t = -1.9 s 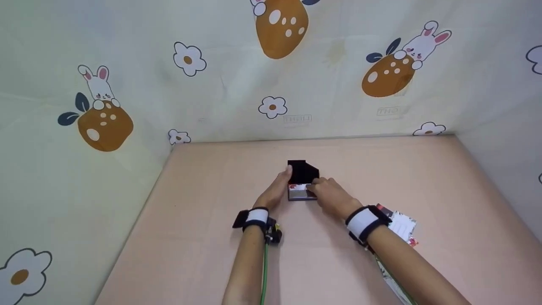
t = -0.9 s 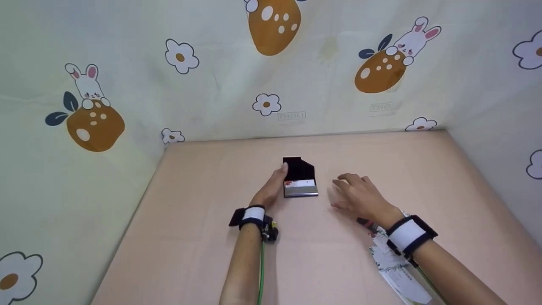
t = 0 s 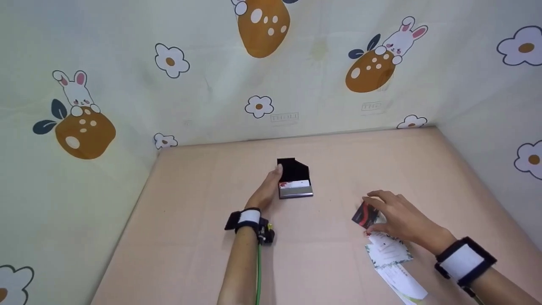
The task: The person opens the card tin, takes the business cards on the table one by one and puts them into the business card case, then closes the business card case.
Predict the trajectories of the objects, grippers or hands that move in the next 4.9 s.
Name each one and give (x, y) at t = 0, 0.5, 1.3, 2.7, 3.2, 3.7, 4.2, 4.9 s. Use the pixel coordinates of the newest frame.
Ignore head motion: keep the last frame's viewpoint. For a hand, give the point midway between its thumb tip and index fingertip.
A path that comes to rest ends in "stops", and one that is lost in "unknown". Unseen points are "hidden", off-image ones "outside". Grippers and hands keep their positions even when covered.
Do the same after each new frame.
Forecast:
white business card with green leaf border: (380, 219) (382, 220) (386, 220) (370, 208) (354, 204) (339, 198) (319, 193) (304, 186)
right hand: (362, 218) (373, 220) (387, 225) (372, 212) (356, 209) (339, 205) (320, 198) (305, 191)

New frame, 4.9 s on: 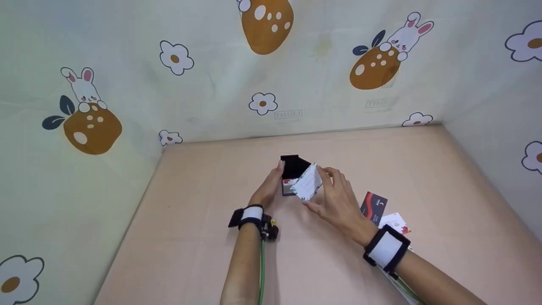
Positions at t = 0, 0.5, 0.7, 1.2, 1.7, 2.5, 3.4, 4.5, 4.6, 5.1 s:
white business card with green leaf border: (307, 183) (299, 178) (298, 177) (296, 174) (296, 174) (293, 174) (292, 174) (296, 176) stops
right hand: (308, 188) (302, 182) (300, 182) (296, 178) (296, 179) (295, 178) (294, 179) (308, 171) (308, 172) (305, 179)

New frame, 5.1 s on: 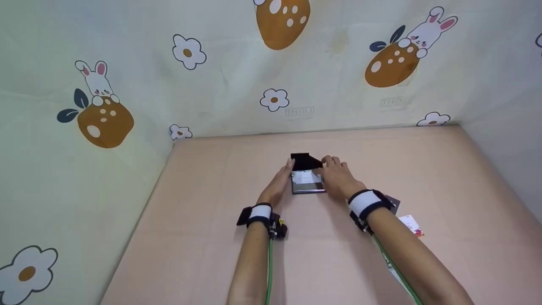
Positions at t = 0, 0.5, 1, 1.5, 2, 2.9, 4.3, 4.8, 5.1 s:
right hand: (315, 178) (317, 185) (321, 188) (310, 188) (321, 193) (351, 207) (383, 223) stops

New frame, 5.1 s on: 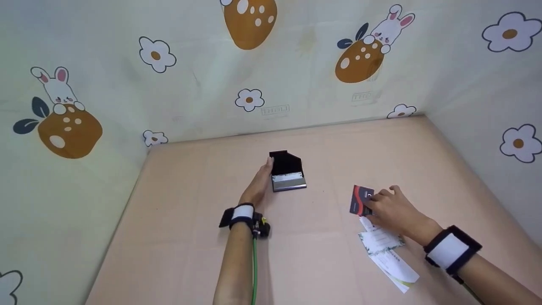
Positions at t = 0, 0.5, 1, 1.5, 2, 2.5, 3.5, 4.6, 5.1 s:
dark business card with red stripe: (362, 201) (356, 205) (353, 204) (353, 204) (351, 204) (349, 204) (333, 185) (301, 173) (290, 172)
right hand: (363, 214) (364, 214) (354, 209) (354, 215) (356, 215) (354, 215) (341, 190) (308, 176) (297, 174)

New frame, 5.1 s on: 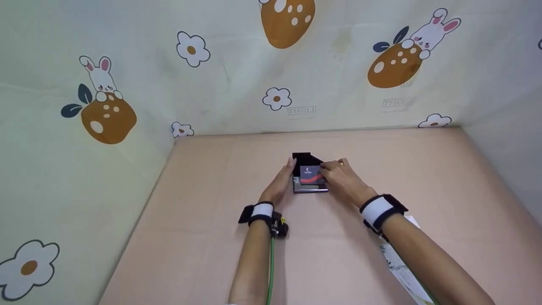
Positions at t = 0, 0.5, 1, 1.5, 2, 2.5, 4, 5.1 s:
right hand: (320, 177) (313, 177) (312, 178) (313, 180) (315, 184) (316, 188) (342, 195) (376, 213)

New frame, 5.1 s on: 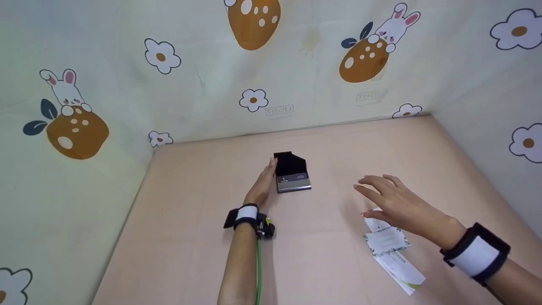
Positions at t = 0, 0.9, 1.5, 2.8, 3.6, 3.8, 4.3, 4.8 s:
white business card with red flowers: (377, 222) (377, 222) (378, 220) (378, 220) (358, 210) (355, 213) (351, 218) (351, 218)
right hand: (357, 204) (373, 221) (384, 218) (382, 218) (368, 218) (365, 221) (363, 228) (360, 213)

